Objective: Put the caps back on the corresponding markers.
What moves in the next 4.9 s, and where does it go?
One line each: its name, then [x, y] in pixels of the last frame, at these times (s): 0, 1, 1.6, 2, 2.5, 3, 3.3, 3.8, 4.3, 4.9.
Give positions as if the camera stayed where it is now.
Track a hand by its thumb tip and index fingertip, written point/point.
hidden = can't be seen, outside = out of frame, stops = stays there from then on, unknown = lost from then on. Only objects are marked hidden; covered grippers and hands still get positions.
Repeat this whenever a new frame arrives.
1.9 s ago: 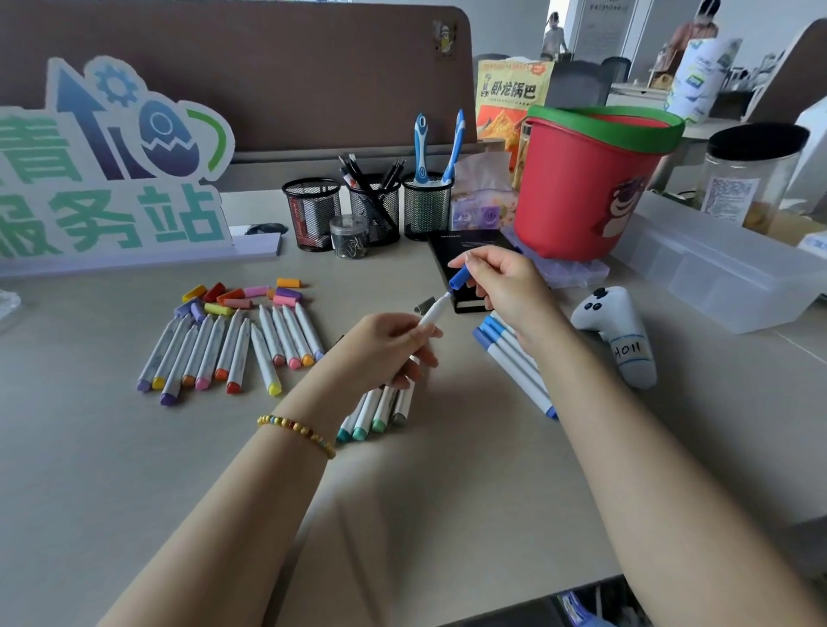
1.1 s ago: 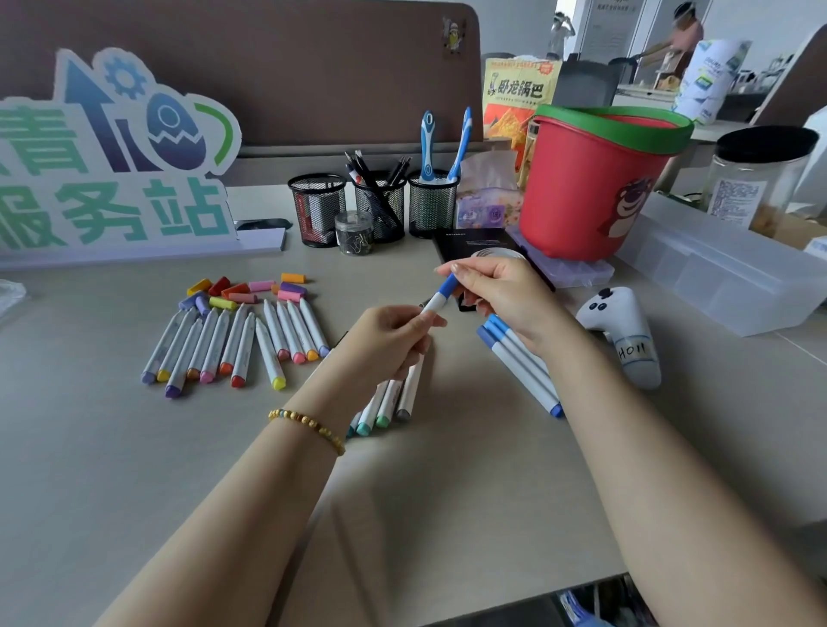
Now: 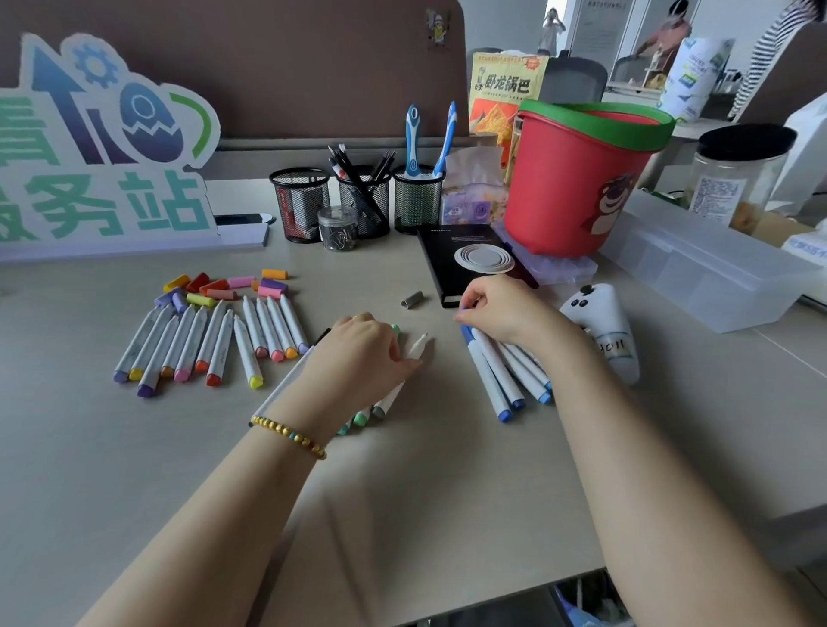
grey marker: [401, 375] [358, 307] [390, 310] [397, 310] [405, 305] [438, 322] [451, 367] [459, 377] [459, 377] hidden
grey marker cap: [412, 300] [413, 306] [439, 269] [423, 281] [425, 280] [449, 271] [447, 295] [443, 332] [443, 332] hidden
black marker: [289, 379] [289, 379] [289, 379] [289, 379] [289, 379] [289, 380] [289, 380] [289, 381] [363, 379] [349, 382]
dark brown marker: hidden hidden hidden hidden hidden hidden [297, 392] [304, 385] [377, 379] [372, 382]
light brown marker: hidden [325, 390] [325, 390] [325, 390] [325, 390] [325, 390] [325, 390] [325, 390] [390, 390] [354, 397]
teal marker: [318, 402] [318, 402] [318, 402] [318, 402] [318, 402] [318, 402] [318, 402] [318, 402] [404, 384] [411, 389]
turquoise marker: [339, 396] [339, 396] [339, 396] [339, 396] [339, 396] [339, 396] [339, 396] [339, 396] [418, 384] [426, 395]
light green marker: [353, 392] [353, 392] [353, 392] [353, 392] [353, 392] [353, 392] [353, 392] [353, 392] [429, 383] hidden
left hand: [421, 347]/[396, 352] [368, 288]/[380, 305] [395, 306]/[410, 314] [396, 309]/[412, 320] [405, 303]/[422, 320] [370, 275]/[376, 299] [342, 322]/[317, 335] [315, 358]/[281, 375] [379, 350]/[347, 385] [185, 301]/[191, 311]
right hand: [454, 315]/[459, 315] [413, 300]/[422, 289] [453, 254]/[436, 258] [433, 264]/[418, 271] [432, 259]/[419, 269] [449, 257]/[432, 261] [434, 308]/[419, 320] [455, 281]/[440, 287] [475, 275]/[453, 282] [325, 287]/[312, 298]

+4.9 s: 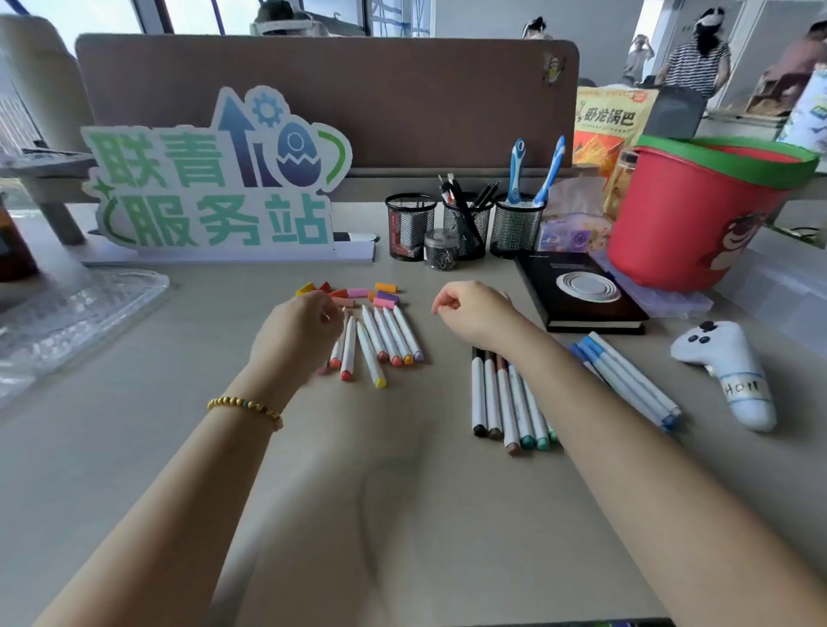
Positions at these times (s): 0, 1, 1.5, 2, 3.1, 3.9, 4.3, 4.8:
red marker: [349, 348] [349, 348] [349, 348] [349, 348] [351, 274] [252, 283] [259, 278] [325, 282]
red marker cap: [322, 290] [322, 290] [322, 290] [322, 290] [322, 290] [326, 280] [328, 275] [393, 252]
periwinkle marker: [407, 332] [422, 336] [421, 337] [418, 342] hidden hidden hidden [434, 330]
bright pink marker: [386, 336] [386, 336] [386, 336] [395, 338] [402, 327] stops
orange marker: [397, 336] [397, 336] [397, 336] [406, 338] [400, 319] stops
left hand: [330, 306]/[331, 315] [285, 336]/[276, 346] [294, 316]/[280, 323] [321, 338]/[308, 354] [306, 286]/[320, 294] [261, 297]/[270, 304] [269, 288]/[280, 295] [326, 285]/[341, 300]
right hand: [445, 303]/[431, 312] [430, 335]/[441, 333] [409, 328]/[431, 337] [392, 317]/[399, 324] [350, 283]/[352, 286] [327, 286]/[309, 292] [328, 275]/[329, 269] [399, 248]/[395, 243]

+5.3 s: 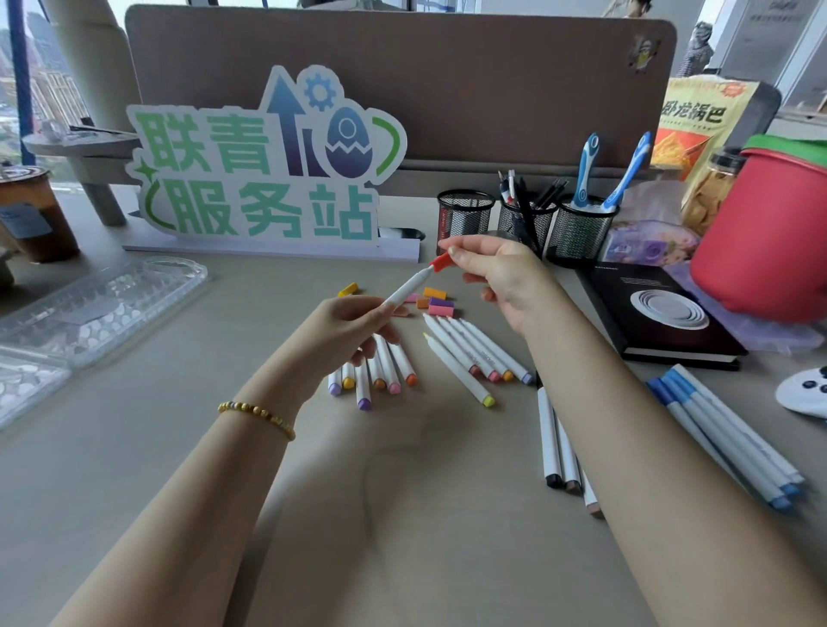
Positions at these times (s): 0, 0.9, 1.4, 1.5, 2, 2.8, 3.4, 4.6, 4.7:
red marker: [395, 297] [376, 314] [305, 354] [308, 359] [320, 357] [315, 370] [315, 370] hidden hidden
red marker cap: [442, 261] [409, 275] [316, 322] [312, 323] [318, 318] hidden hidden [293, 313] [293, 313]
red-orange marker: [402, 361] [402, 361] [402, 361] [402, 361] [405, 349] [324, 301] [332, 302] [377, 341] [380, 343]
red-orange marker cap: [384, 300] [384, 300] [384, 300] [384, 300] [384, 300] [384, 300] [384, 301] [408, 286] [409, 288]
left hand: [389, 301]/[407, 313] [384, 304]/[400, 320] [316, 334]/[290, 337] [321, 341]/[295, 333] [314, 313]/[293, 320] [319, 285]/[337, 299] [337, 290]/[348, 300] [398, 314]/[411, 333] [398, 312]/[411, 331]
right hand: [448, 252]/[439, 249] [437, 288]/[406, 263] [430, 319]/[422, 326] [418, 331]/[412, 337] [416, 349]/[428, 358] [387, 279]/[385, 282] [381, 300]/[393, 295] [413, 270]/[398, 268] [411, 272]/[396, 270]

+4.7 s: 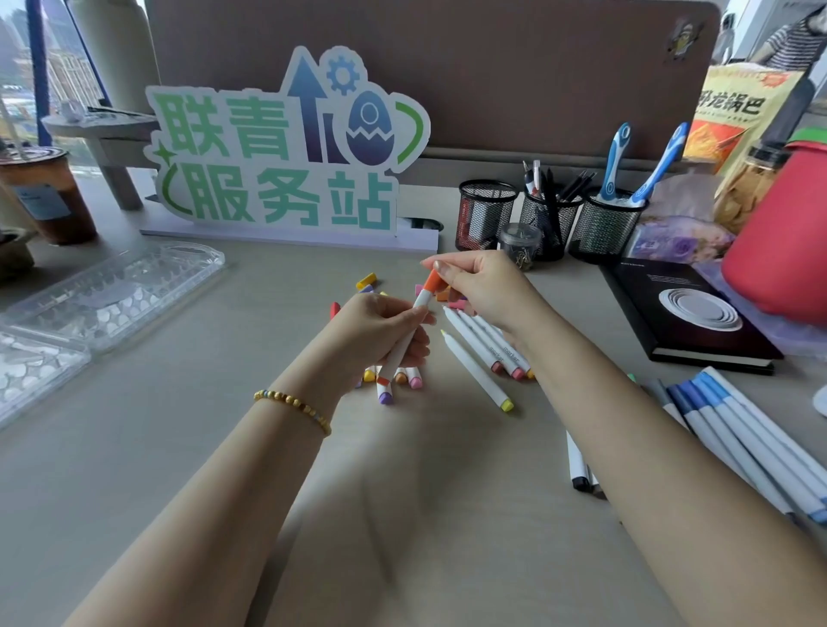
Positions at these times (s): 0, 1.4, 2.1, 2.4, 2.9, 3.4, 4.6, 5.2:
red-orange marker: [404, 336] [331, 359] stops
red-orange marker cap: [433, 281] hidden hidden hidden hidden hidden [321, 309] [321, 309]
dusty pink marker: [473, 340] [473, 340] [474, 331] [449, 267] [376, 267] [369, 265] [426, 315] [409, 329]
dusty pink marker cap: [413, 305] [413, 305] [413, 305] [413, 305] [413, 305] [419, 298] [467, 273] [444, 278]
left hand: [422, 305]/[434, 325] [323, 314]/[315, 326] [344, 282]/[356, 280] [398, 277]/[416, 288] [385, 280]/[395, 292] [371, 275]/[387, 292] [428, 310]/[442, 332] [424, 316]/[442, 330]
right hand: [436, 264]/[420, 261] [472, 296]/[466, 294] [474, 325]/[490, 326] [444, 267]/[448, 272] [436, 285]/[429, 285] [415, 298]/[424, 304] [477, 258]/[454, 262] [478, 285]/[442, 271]

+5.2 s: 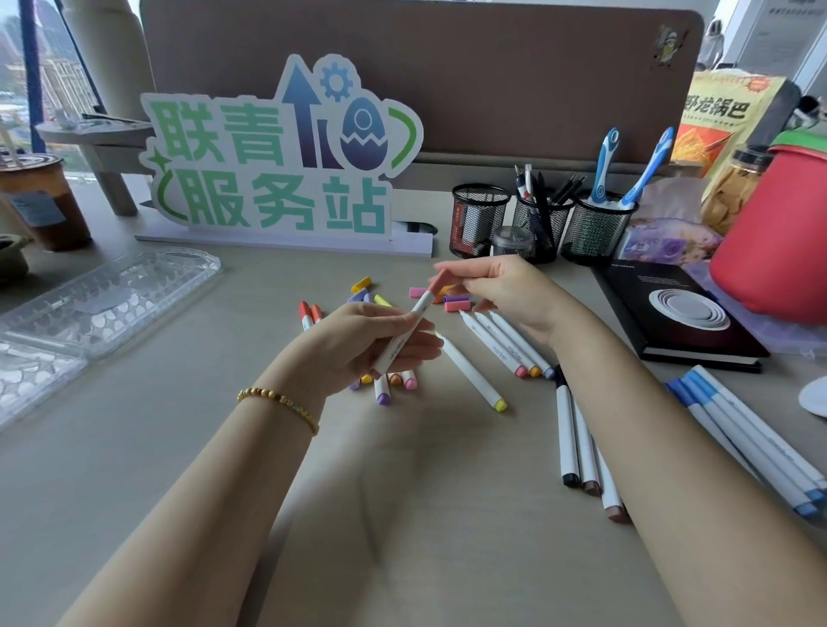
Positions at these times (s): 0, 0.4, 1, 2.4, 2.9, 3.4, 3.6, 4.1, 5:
dusty pink marker: [403, 331] [407, 326] [331, 320] [336, 356] [336, 356] [325, 352] [327, 353] hidden hidden
dusty pink marker cap: [438, 281] [434, 283] [328, 268] hidden [335, 312] [334, 311] hidden hidden hidden
purple marker: [381, 389] [381, 389] [381, 389] [381, 389] [381, 389] [381, 389] [381, 389] [407, 363] [380, 304]
lemon yellow marker: [470, 371] [470, 371] [470, 371] [468, 334] [485, 356] stops
left hand: [418, 318]/[436, 332] [419, 315]/[432, 331] [330, 284]/[337, 326] [366, 297]/[374, 299] [341, 312]/[335, 314] [337, 330]/[339, 332] [361, 323]/[356, 324] [409, 339]/[382, 348] [374, 306]/[360, 330]
right hand: [471, 287]/[435, 273] [471, 303]/[427, 279] [479, 276]/[446, 249] [454, 316]/[469, 327] [470, 338]/[492, 352] [519, 320]/[532, 331] [515, 328]/[519, 334] [489, 322]/[499, 329] [453, 297]/[457, 298]

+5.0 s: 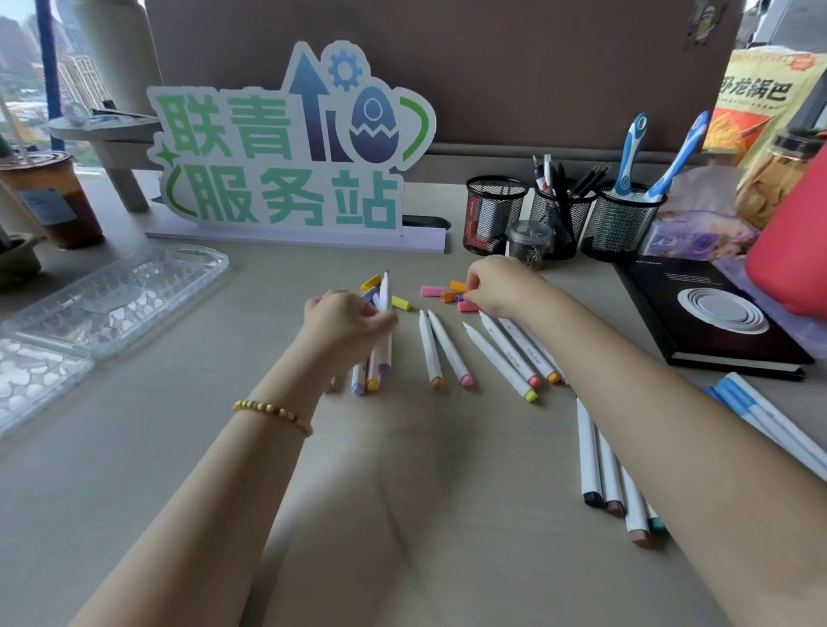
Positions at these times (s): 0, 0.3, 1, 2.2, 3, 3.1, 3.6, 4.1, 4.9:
purple marker: [384, 323] [367, 281] [430, 321] [417, 342] [337, 328] [337, 343] [338, 359] stops
purple marker cap: [462, 303] [460, 305] [499, 267] [447, 287] [343, 271] [346, 284] [350, 316] [353, 316] [358, 316]
lavender marker: [358, 376] [358, 376] [358, 376] [358, 376] [358, 376] [358, 376] [358, 376] [371, 353] [289, 284]
left hand: [384, 308]/[369, 333] [369, 273]/[382, 285] [438, 324]/[444, 327] [436, 320]/[453, 335] [338, 284]/[348, 314] [340, 293]/[341, 330] [356, 319]/[328, 309] [380, 336]/[356, 359] [327, 270]/[340, 284]
right hand: [466, 296]/[471, 298] [465, 305]/[467, 312] [506, 250]/[495, 267] [448, 269]/[436, 281] [469, 258]/[451, 250] [471, 262]/[452, 255] [476, 278]/[462, 274] [462, 279]/[447, 277] [369, 297]/[391, 290]

